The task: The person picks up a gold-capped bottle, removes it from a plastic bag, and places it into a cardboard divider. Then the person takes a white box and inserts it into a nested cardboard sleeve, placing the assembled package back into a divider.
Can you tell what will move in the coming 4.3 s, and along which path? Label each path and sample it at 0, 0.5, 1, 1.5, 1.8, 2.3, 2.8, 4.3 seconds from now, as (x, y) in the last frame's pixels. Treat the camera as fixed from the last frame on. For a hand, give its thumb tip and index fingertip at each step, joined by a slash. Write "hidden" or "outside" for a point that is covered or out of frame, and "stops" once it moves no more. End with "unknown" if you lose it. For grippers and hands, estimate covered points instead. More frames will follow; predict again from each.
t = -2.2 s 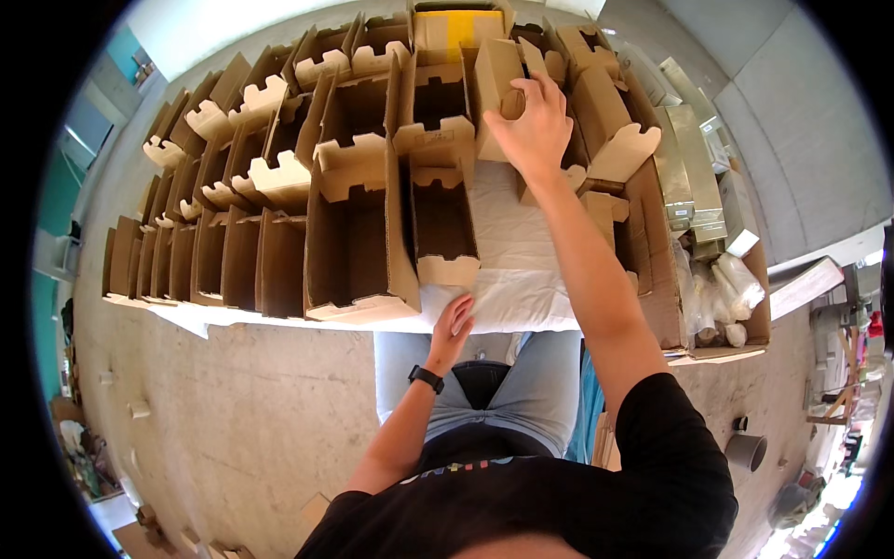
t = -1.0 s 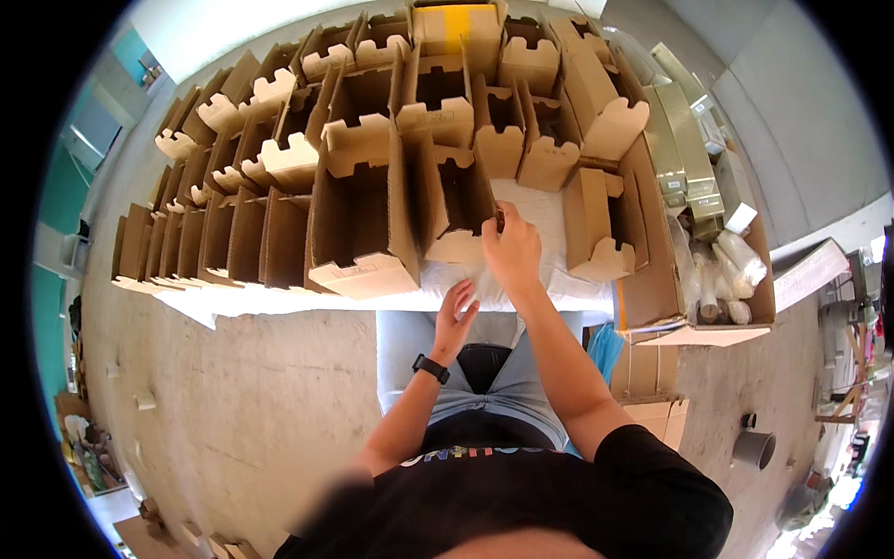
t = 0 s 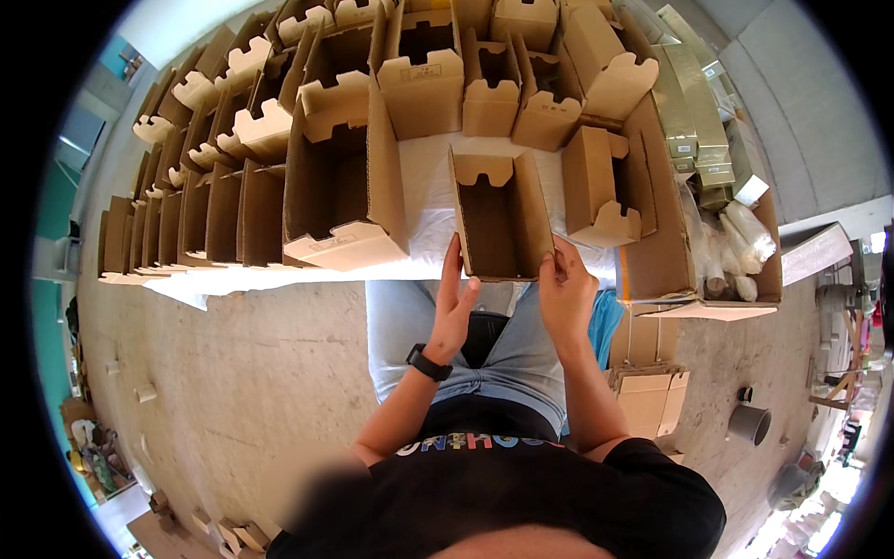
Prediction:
medium cardboard box with notched flaps: (500, 217) (501, 221) (503, 222) (496, 221) (494, 212) (483, 210) (479, 209) (486, 212)
right hand: (548, 256)/(553, 235) (549, 258)/(549, 240) (560, 253)/(567, 230) (524, 214)/(512, 185) (507, 184)/(504, 141) (504, 215)/(509, 173) (725, 219)/(728, 214) (689, 260)/(699, 227)

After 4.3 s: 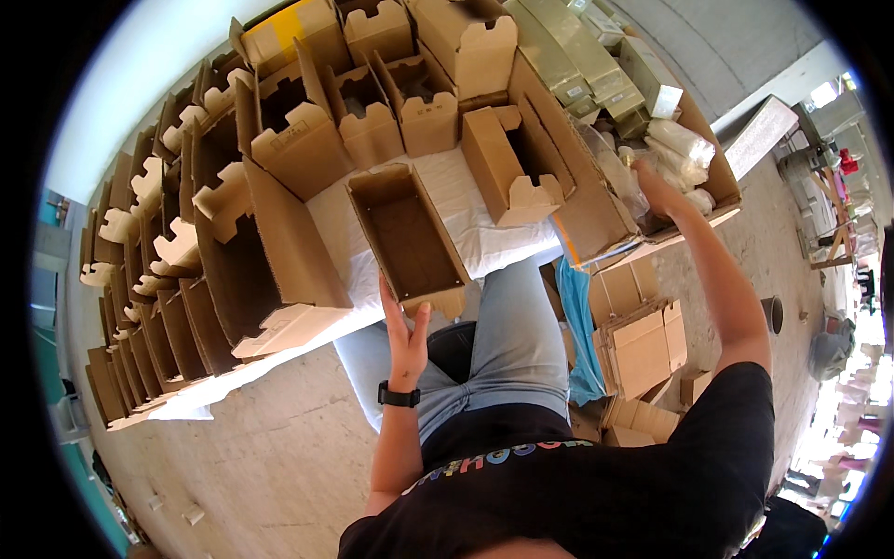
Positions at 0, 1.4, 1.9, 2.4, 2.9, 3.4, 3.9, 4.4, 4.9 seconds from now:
gold-capped bottle in a clear zip bag: (627, 184) (653, 169) (677, 190) (583, 211) (539, 254) (503, 263) (432, 349) (451, 371) (448, 380)
left hand: (425, 306)/(384, 275) (422, 307)/(384, 277) (422, 308)/(383, 277) (427, 305)/(386, 271) (430, 302)/(390, 271) (431, 306)/(386, 272) (440, 383)/(421, 333) (442, 391)/(441, 345) (413, 377)/(418, 359)
right hand: (632, 196)/(630, 159) (661, 158)/(668, 147) (666, 217)/(671, 153) (537, 250)/(582, 154) (563, 223)/(498, 200) (493, 275)/(485, 230) (446, 390)/(419, 331) (473, 339)/(470, 323) (456, 352)/(451, 337)

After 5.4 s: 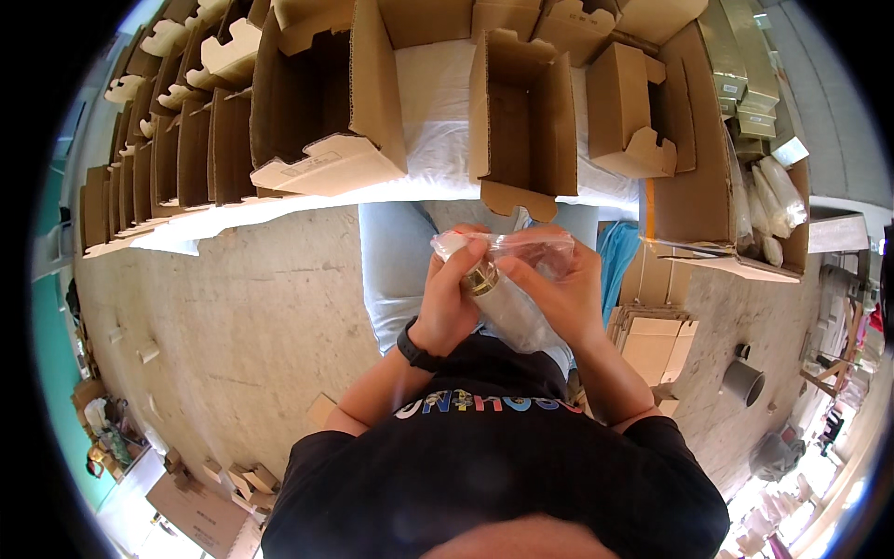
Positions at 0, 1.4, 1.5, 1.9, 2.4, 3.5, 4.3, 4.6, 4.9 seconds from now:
gold-capped bottle in a clear zip bag: (499, 291) (497, 295) (497, 296) (497, 295) (502, 298) (472, 282) (568, 218) (561, 193) (529, 145)
left hand: (472, 240)/(478, 237) (480, 237)/(485, 235) (480, 242)/(485, 241) (480, 240)/(484, 240) (477, 248)/(486, 251) (418, 237)/(453, 230) (496, 214)/(483, 175) (481, 208)/(471, 174) (500, 217)/(468, 168)
right hand: (506, 257)/(509, 248) (517, 250)/(516, 242) (513, 254)/(512, 246) (509, 255)/(510, 248) (531, 255)/(525, 254) (492, 321)/(479, 265) (567, 263)/(593, 202) (563, 236)/(586, 175) (536, 185)/(545, 128)

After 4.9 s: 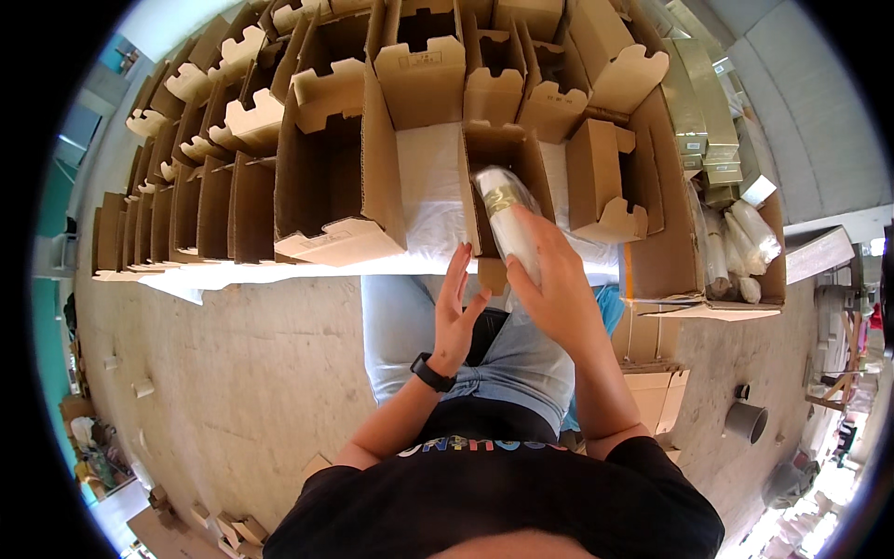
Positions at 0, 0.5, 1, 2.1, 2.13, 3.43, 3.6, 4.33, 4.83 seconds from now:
medium cardboard box with notched flaps: (506, 193) (498, 202) (496, 207) (497, 212) (498, 211) (500, 209) (498, 211) (515, 207) (513, 209)
gold-capped bottle in a clear zip bag: (511, 226) (495, 252) (503, 239) (491, 212) (490, 212) (513, 217) stops
left hand: (489, 290)/(461, 246) (485, 264)/(462, 229) (467, 252)/(476, 267) (470, 255)/(473, 270) (470, 254)/(473, 269) (470, 251)/(474, 258) (470, 252)/(474, 259) (460, 249)/(463, 223) (483, 248)/(467, 216)
right hand: (518, 262)/(524, 211) (503, 271)/(506, 230) (511, 241)/(515, 203) (494, 220)/(500, 185) (494, 220)/(501, 183) (532, 181)/(539, 133) (529, 187)/(534, 140) (524, 203)/(525, 159) (525, 206)/(525, 162)

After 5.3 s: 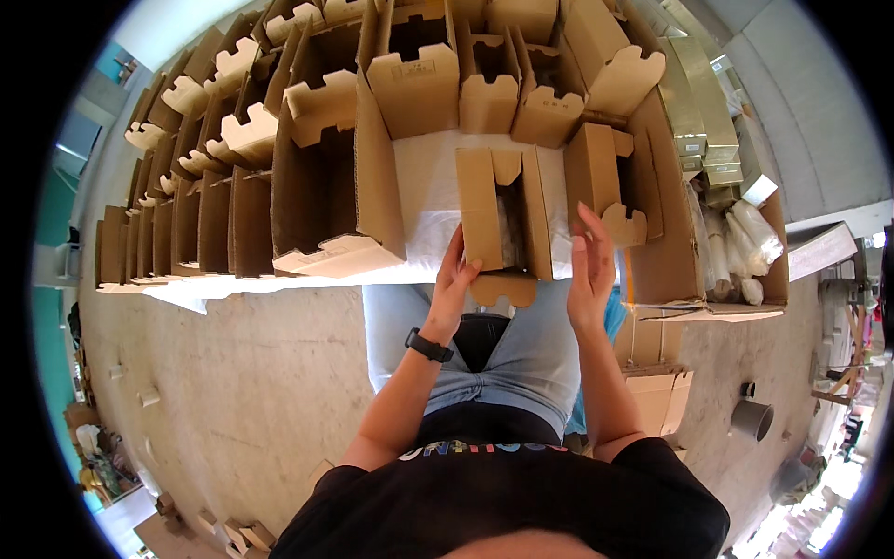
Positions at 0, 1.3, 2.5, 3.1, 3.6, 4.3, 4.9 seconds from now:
medium cardboard box with notched flaps: (503, 218) (506, 211) (494, 200) (496, 202) (539, 183) (553, 178) (554, 180)
left hand: (478, 261)/(464, 225) (483, 262)/(465, 225) (483, 278)/(462, 236) (456, 279)/(450, 249) (450, 276)/(450, 250) (447, 276)/(449, 250) (448, 281)/(451, 257)
right hand: (566, 245)/(579, 213) (525, 258)/(554, 230) (461, 247)/(498, 205) (480, 255)/(497, 203) (520, 227)/(545, 180) (529, 209)/(557, 172) (525, 47)/(534, 13)

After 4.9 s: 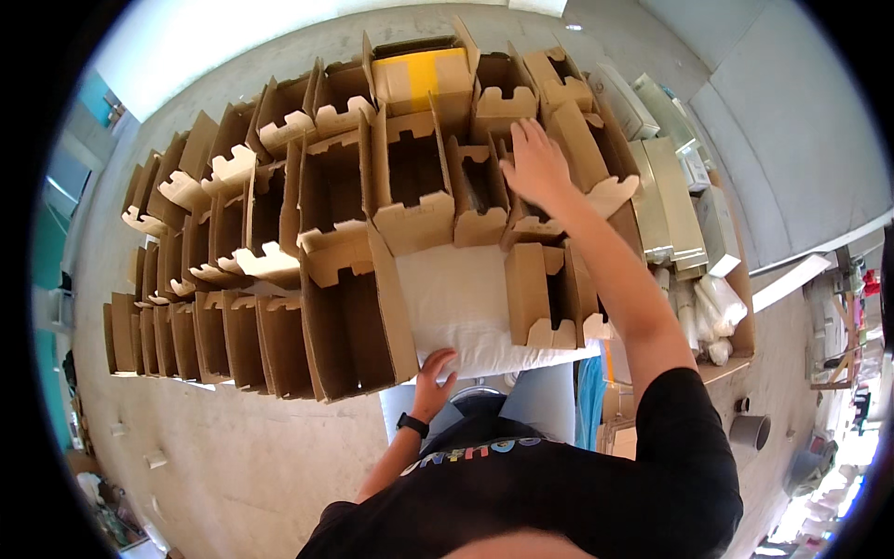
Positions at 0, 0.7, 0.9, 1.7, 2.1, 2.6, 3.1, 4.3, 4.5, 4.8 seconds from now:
large wide cardboard box: (504, 95) (511, 95) (511, 93) (520, 43) (535, 26) (576, 34) (497, 243) (465, 305) stops
left hand: (454, 375)/(454, 355) (456, 377)/(457, 357) (456, 377)/(457, 357) (454, 376)/(456, 356) (455, 376)/(456, 356) (454, 369)/(454, 350) (454, 376)/(451, 358) (444, 397)/(431, 369) (447, 394)/(430, 366) (433, 381)/(434, 366)
right hand: (510, 163)/(518, 125) (520, 132)/(515, 126) (515, 126)/(515, 127) (536, 74)/(534, 72) (558, 52)/(556, 42) (617, 82)/(624, 69) (567, 376)/(561, 369) (495, 399)/(483, 383) (486, 405)/(481, 385) (478, 394)/(485, 364)

